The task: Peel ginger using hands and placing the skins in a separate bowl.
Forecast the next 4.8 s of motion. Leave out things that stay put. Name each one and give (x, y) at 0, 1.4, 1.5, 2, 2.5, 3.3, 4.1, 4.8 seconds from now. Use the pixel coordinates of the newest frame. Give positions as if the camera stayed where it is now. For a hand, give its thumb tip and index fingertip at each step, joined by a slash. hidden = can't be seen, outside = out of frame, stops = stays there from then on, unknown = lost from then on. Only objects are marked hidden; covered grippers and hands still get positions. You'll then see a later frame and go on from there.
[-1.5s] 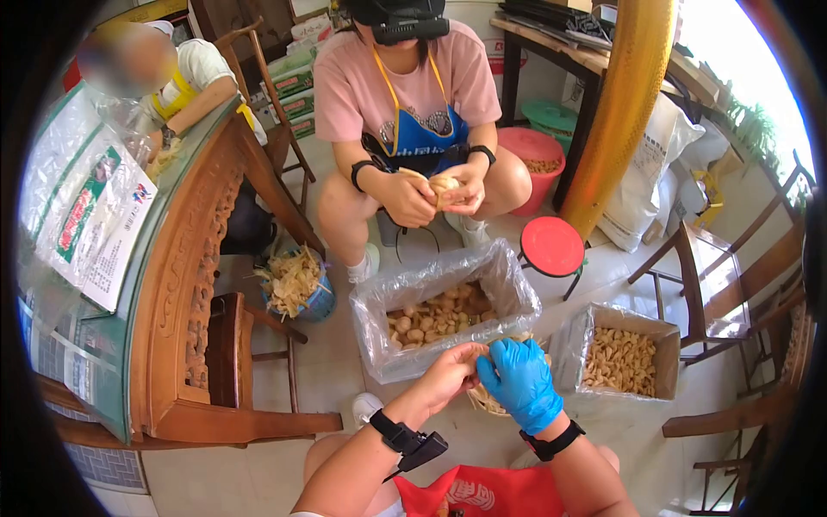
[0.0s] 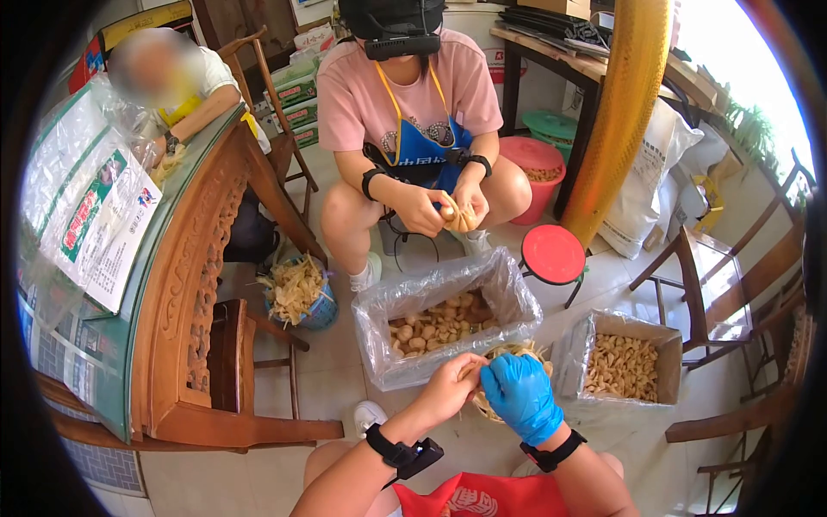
partly peeled garlic bulb: (478, 371) (462, 353) (460, 349) (468, 356) (483, 361) (467, 353) (468, 363) (473, 369)
left hand: (482, 369)/(489, 369) (457, 339)/(466, 341) (457, 338)/(466, 340) (483, 360)/(484, 344) (482, 364)/(484, 347) (471, 352)/(473, 344) (475, 364)/(471, 351) (484, 365)/(490, 355)
right hand: (487, 376)/(496, 379) (478, 384)/(479, 371) (478, 382)/(479, 368) (494, 360)/(496, 351) (511, 354)/(512, 352) (657, 313)/(659, 307) (478, 363)/(485, 358) (484, 368)/(493, 360)

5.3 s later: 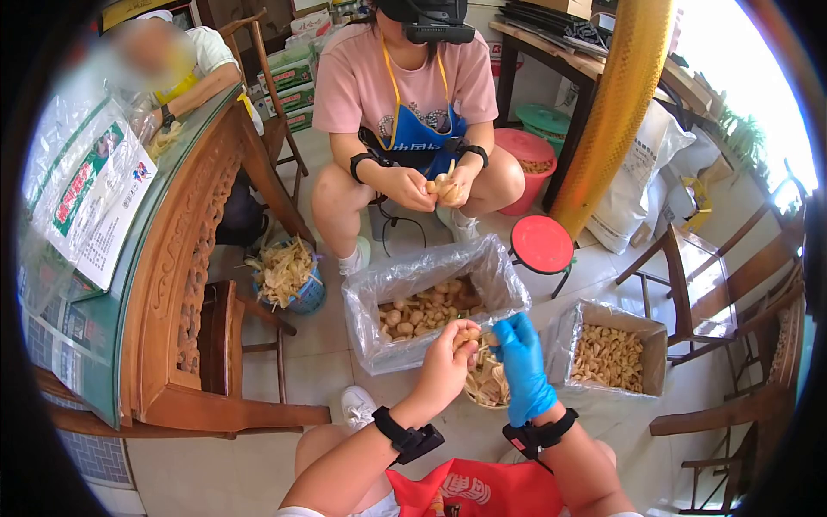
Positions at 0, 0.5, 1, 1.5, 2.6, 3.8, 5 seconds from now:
partly peeled garlic bulb: (467, 340) (463, 333) (463, 330) (450, 330) (465, 345) (483, 327) (484, 355)
small garlic clove: (490, 339) (582, 297) (565, 306) hidden hidden hidden hidden
left hand: (476, 343)/(478, 331) (474, 337)/(472, 326) (471, 333)/(471, 325) (458, 336)/(458, 322) (474, 344)/(472, 336) (489, 333)/(490, 321) (491, 356)/(490, 351)
right hand: (497, 326)/(498, 330) (593, 289)/(589, 294) (573, 297)/(568, 298) (624, 330)/(640, 319) (480, 351)/(484, 336) (544, 318)/(543, 319) (498, 355)/(502, 357)

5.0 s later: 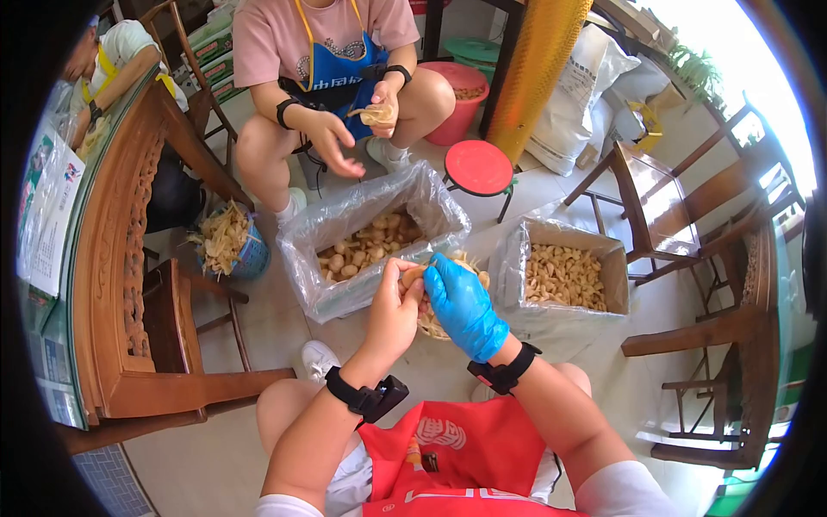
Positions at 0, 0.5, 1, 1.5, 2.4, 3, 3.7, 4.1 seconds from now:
partly peeled garlic bulb: (413, 277) (424, 277) (423, 278) (407, 274) (418, 279) (422, 278) (430, 282) (426, 289)
left hand: (422, 277)/(420, 271) (437, 278)/(435, 269) (435, 279)/(434, 269) (419, 279)/(420, 268) (425, 281)/(421, 280) (429, 283)/(425, 281) (426, 279)/(428, 277) (432, 287)/(435, 284)
right hand: (428, 274)/(435, 277) (453, 258)/(443, 274) (456, 252)/(436, 267) (462, 257)/(444, 259) (426, 280)/(431, 285) (439, 262)/(421, 284) (439, 275)/(432, 270) (441, 286)/(432, 292)

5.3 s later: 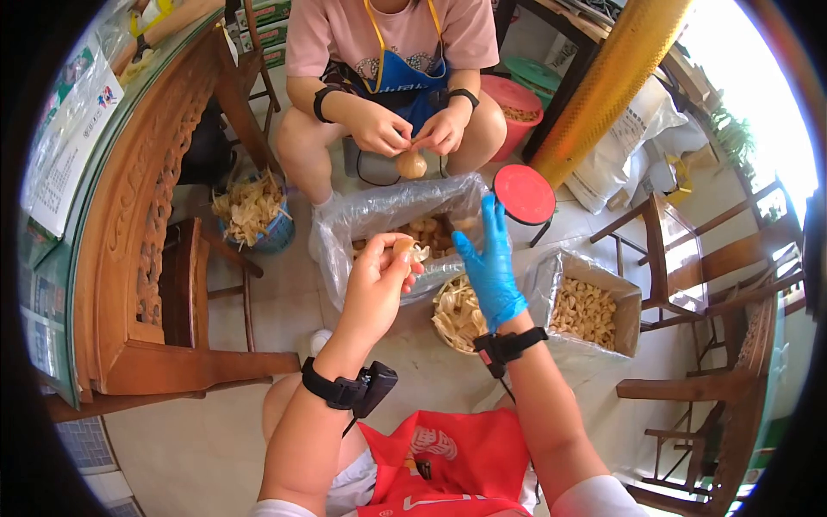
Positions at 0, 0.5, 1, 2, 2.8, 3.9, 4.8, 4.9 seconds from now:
partly peeled garlic bulb: (407, 249) (433, 283) hidden hidden hidden hidden hidden hidden
whole tan garlic bulb: hidden hidden hidden hidden hidden hidden (455, 218) (488, 232)
left hand: (409, 249)/(411, 244) (429, 288)/(429, 274) (441, 299)/(443, 283) (478, 296)/(468, 284) (421, 352)/(420, 343) (350, 342)/(343, 318) (407, 338)/(393, 320) (416, 333)/(399, 316)
right hand: (489, 222)/(505, 199) (434, 276)/(439, 273) (543, 229)/(528, 219) (591, 282)/(607, 279) (404, 252)/(404, 233) (376, 266)/(378, 263) (460, 207)/(454, 210) (502, 208)/(480, 218)

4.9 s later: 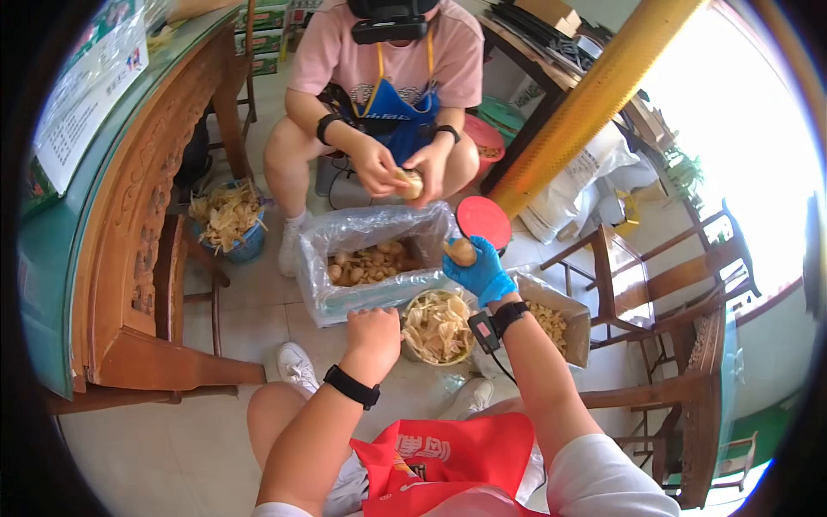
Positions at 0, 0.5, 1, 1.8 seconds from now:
whole tan garlic bulb: (461, 252) (446, 250) (453, 264) (467, 294)
left hand: (401, 338)/(386, 322) (433, 353)/(424, 339) (428, 350)/(418, 341) (466, 288)/(462, 278)
right hand: (474, 232)/(455, 240) (439, 240)/(442, 239) (413, 211)/(416, 212) (480, 271)/(450, 292)

